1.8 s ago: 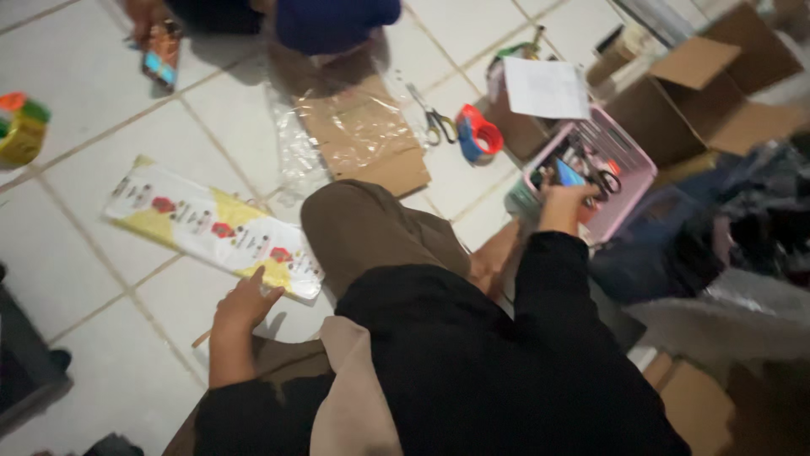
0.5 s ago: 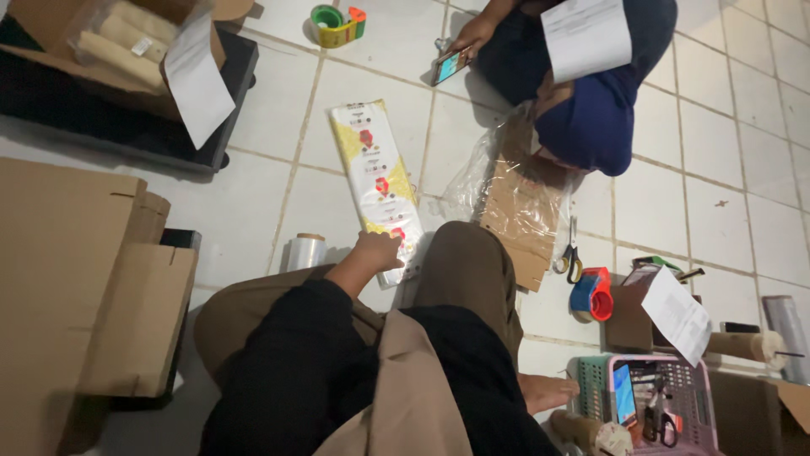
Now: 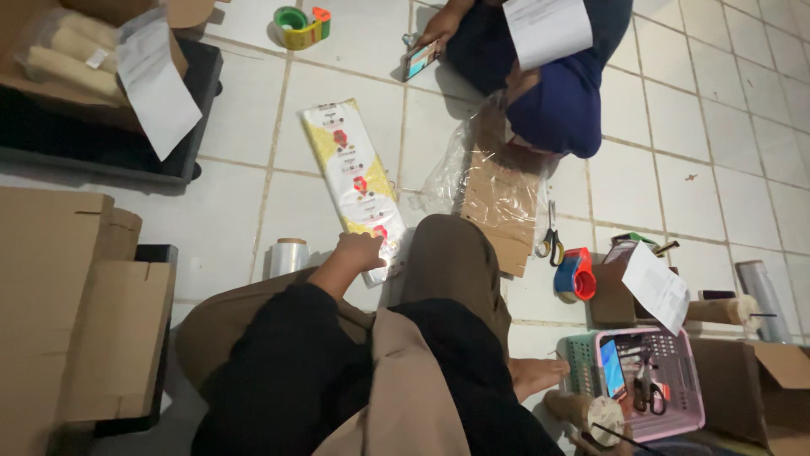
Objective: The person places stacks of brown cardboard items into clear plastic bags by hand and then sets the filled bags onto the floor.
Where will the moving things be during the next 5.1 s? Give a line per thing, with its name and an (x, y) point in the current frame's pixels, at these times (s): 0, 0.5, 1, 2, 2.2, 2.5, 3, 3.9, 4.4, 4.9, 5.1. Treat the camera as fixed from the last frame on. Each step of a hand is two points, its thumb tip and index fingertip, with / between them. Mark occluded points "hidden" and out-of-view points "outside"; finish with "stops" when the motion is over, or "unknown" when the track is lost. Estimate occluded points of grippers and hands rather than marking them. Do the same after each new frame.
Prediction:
sealed drink cup with straw: (586, 413) (585, 410) (632, 411) (653, 361) (651, 349) (623, 357) (612, 375) (602, 383) (587, 401) stops
right hand: (563, 426)/(586, 387) (582, 391)/(630, 398) (634, 399)/(672, 404) (669, 379)/(714, 340) (651, 365)/(698, 321) (611, 389)/(654, 310) (602, 427)/(632, 330) (593, 436)/(625, 335) outside/(607, 355) outside/(602, 358) outside/(598, 356)

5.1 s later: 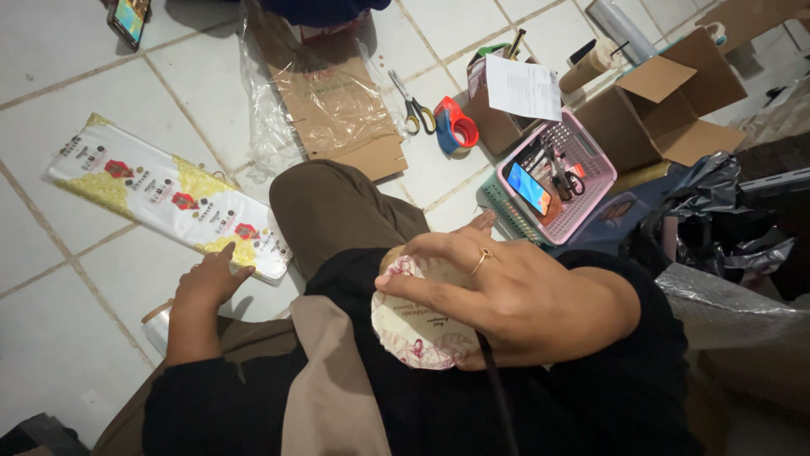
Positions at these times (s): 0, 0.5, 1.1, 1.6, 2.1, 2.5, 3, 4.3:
sealed drink cup with straw: (420, 312) (417, 312) (416, 312) (418, 312) (428, 296) (494, 230) (529, 270) (519, 263)
left hand: (252, 270)/(230, 243) (253, 270)/(231, 243) (254, 269)/(232, 243) (255, 268)/(232, 241) (256, 266)/(234, 239) (263, 270)/(239, 244) (258, 271)/(236, 251) (274, 272)/(248, 246)
right hand: (463, 364)/(385, 288) (455, 361)/(380, 288) (453, 365)/(377, 288) (454, 362)/(379, 287) (463, 350)/(396, 262) (507, 247)/(517, 196) (520, 246)/(550, 241) (423, 223)/(472, 207)

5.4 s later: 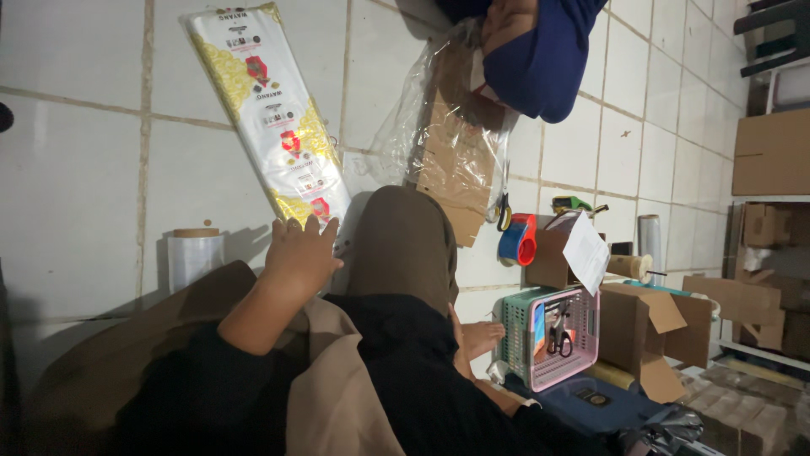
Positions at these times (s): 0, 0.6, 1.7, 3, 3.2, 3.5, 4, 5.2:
yellow and white pack of plastic bags: (271, 123) (271, 123) (271, 123) (266, 98) (284, 104) (301, 155) (321, 226) (383, 237)
left hand: (339, 263)/(332, 219) (338, 265)/(330, 220) (338, 265)/(330, 221) (323, 189)/(330, 168) (314, 179)/(343, 124) (267, 214)/(279, 135) (218, 332)/(175, 300) (353, 245)/(352, 216)
right hand: (447, 301)/(508, 319) (448, 301)/(508, 319) (447, 299)/(497, 321) (432, 322)/(425, 303) (446, 327)/(433, 305) (439, 268)/(445, 221) (435, 221)/(433, 191) (351, 205)/(362, 195)

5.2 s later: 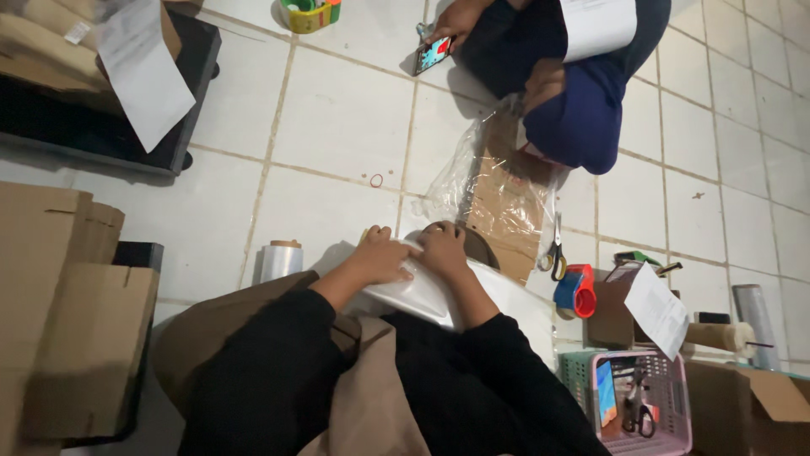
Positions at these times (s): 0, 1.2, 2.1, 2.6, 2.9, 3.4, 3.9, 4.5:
yellow and white pack of plastic bags: (437, 285) (414, 257) (409, 252) (407, 255) (409, 268) (411, 272) (411, 265) (416, 265)
left hand: (408, 280)/(409, 258) (370, 191)/(336, 157) (310, 176)/(307, 172) (299, 180)/(306, 179) (321, 231)/(331, 221) (349, 231)/(362, 229) (356, 244)/(367, 236) (380, 234)/(376, 223)
right hand: (409, 249)/(418, 243) (428, 220)/(423, 230) (436, 215)/(430, 221) (437, 219)/(430, 228) (427, 227)/(421, 231) stops

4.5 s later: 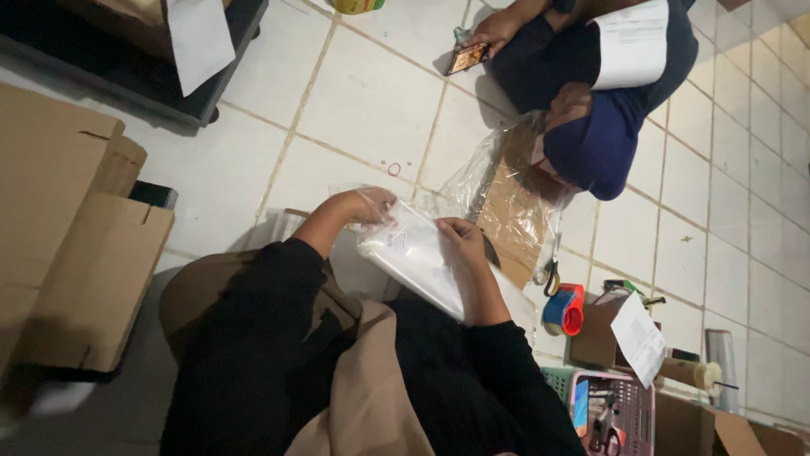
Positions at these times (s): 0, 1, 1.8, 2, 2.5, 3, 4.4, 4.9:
yellow and white pack of plastic bags: (424, 260) (382, 188) (398, 189) (396, 194) (374, 84) (402, 52) (487, 87) (482, 173)
clear plastic bag: hidden hidden hidden hidden (322, 21) (353, 80) (442, 39) (428, 54)
left hand: (394, 223)/(390, 212) (402, 157)/(410, 151) (410, 274)/(409, 269) (374, 273)/(382, 267) (367, 23)/outside (376, 74)/(384, 69) outside outside
right hand: (440, 224)/(435, 225) (450, 213)/(455, 192) (433, 198)/(389, 193) (413, 199)/(378, 198) (405, 185)/(376, 177) (402, 180)/(372, 172) (390, 164)/(340, 162) (404, 165)/(341, 169)

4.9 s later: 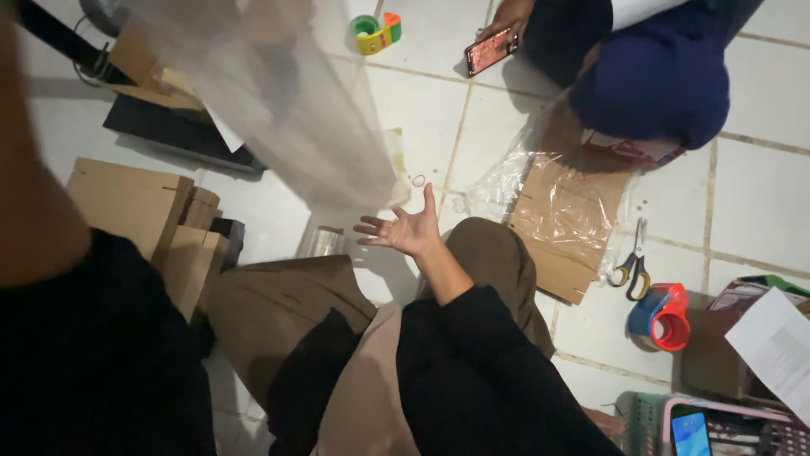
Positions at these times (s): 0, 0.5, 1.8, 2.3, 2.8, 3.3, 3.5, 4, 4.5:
yellow and white pack of plastic bags: (373, 165) (386, 197) (374, 180) stops
clear plastic bag: (272, 95) (187, 251) (382, 204) (396, 205) (392, 213) (353, 201) (360, 208) (371, 217) (386, 221)
left hand: outside outside (380, 247)/(314, 216) (354, 255)/(345, 235) (334, 265)/(331, 242) (245, 236)/(261, 222) (224, 254)/(258, 241) (305, 246)/(291, 238) (326, 196)/(342, 183)
right hand: (434, 186)/(391, 204) (400, 212)/(402, 193) (454, 178)/(450, 184) (499, 190)/(482, 188) (478, 183)/(478, 179) (501, 178)/(501, 168) (491, 181)/(491, 173) (498, 180)/(497, 177) (449, 264)/(457, 259)

